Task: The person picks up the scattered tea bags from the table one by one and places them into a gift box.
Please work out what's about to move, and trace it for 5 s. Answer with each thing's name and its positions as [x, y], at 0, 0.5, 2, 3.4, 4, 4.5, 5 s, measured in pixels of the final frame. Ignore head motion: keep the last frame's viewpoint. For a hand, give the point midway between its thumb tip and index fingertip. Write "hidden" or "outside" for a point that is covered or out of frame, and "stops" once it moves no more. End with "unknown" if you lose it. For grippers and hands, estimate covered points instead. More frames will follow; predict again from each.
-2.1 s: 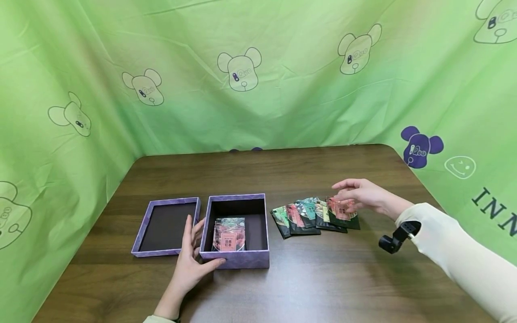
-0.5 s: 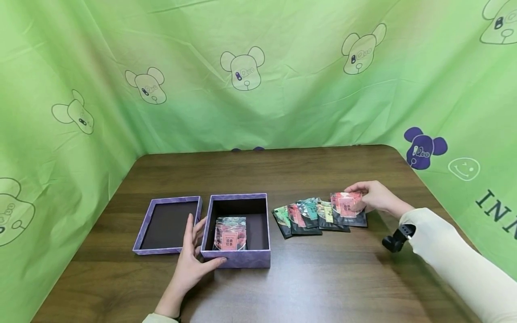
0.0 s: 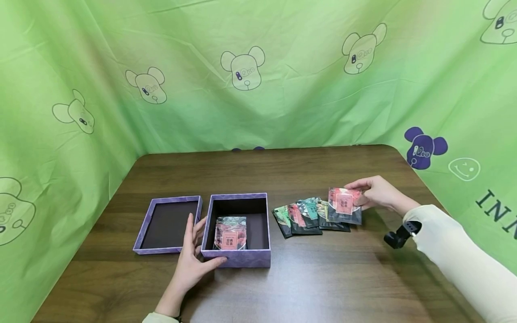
red and black tea bag: [345, 205] [335, 200] [283, 186] [233, 222] [229, 234] [248, 232] [248, 232]
right hand: [363, 197] [355, 188] [303, 174] [253, 207] [248, 217] [247, 214] [263, 199]

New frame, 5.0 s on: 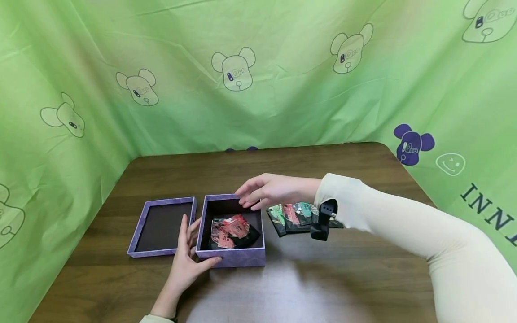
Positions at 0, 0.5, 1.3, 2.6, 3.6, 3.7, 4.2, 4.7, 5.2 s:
yellow-label tea bag: [325, 213] [325, 213] [325, 213] [325, 212] [329, 210] [328, 209] [329, 204] [324, 197] [308, 191]
right hand: [256, 198] [285, 186] [322, 187] [339, 206] [346, 201] [347, 199] [348, 193] [344, 186] [329, 179]

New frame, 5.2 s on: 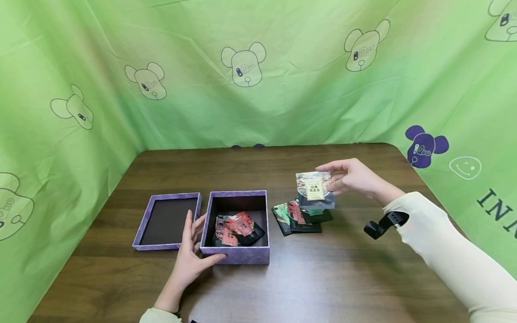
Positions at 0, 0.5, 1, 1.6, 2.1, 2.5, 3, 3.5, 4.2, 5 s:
yellow-label tea bag: [315, 191] [285, 194] [256, 204] [236, 226] [231, 231] [242, 235] stops
right hand: [337, 180] [307, 182] [278, 190] [256, 212] [253, 220] [257, 215] [265, 206] [289, 194] [322, 190] [329, 200]

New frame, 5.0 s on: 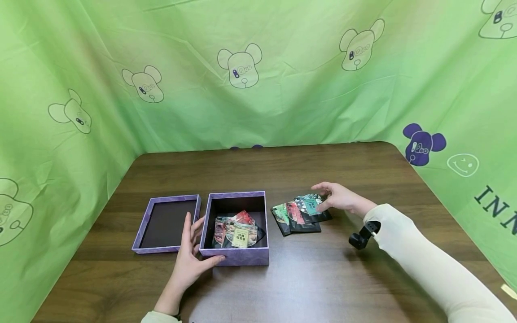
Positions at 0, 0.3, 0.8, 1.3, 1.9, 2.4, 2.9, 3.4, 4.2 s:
teal-label tea bag: [313, 208] [312, 208] [313, 205] [313, 203] [314, 201] [312, 194] [306, 190] [299, 186] [267, 193]
right hand: [327, 200] [328, 202] [330, 201] [334, 195] [336, 192] [336, 185] [331, 181] [324, 177] [292, 183]

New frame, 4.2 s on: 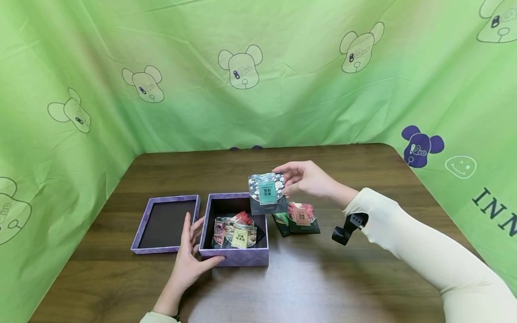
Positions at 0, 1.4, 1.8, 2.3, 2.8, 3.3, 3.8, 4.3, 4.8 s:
teal-label tea bag: [267, 194] [233, 234] [242, 236] stops
right hand: [292, 184] [256, 224] [256, 214] [269, 200] [292, 192] [309, 194] [316, 205] [318, 214] [323, 206]

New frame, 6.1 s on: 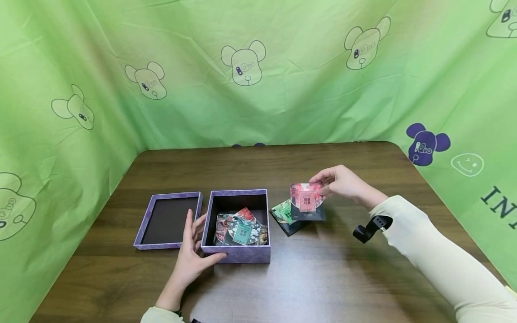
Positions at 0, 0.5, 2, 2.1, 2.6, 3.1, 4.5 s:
pink and black tea bag: [307, 202] [303, 196] [239, 210] [238, 214] [237, 225] [243, 230] [243, 230]
right hand: [329, 189] [324, 182] [263, 197] [261, 200] [260, 209] [264, 201] [301, 199]

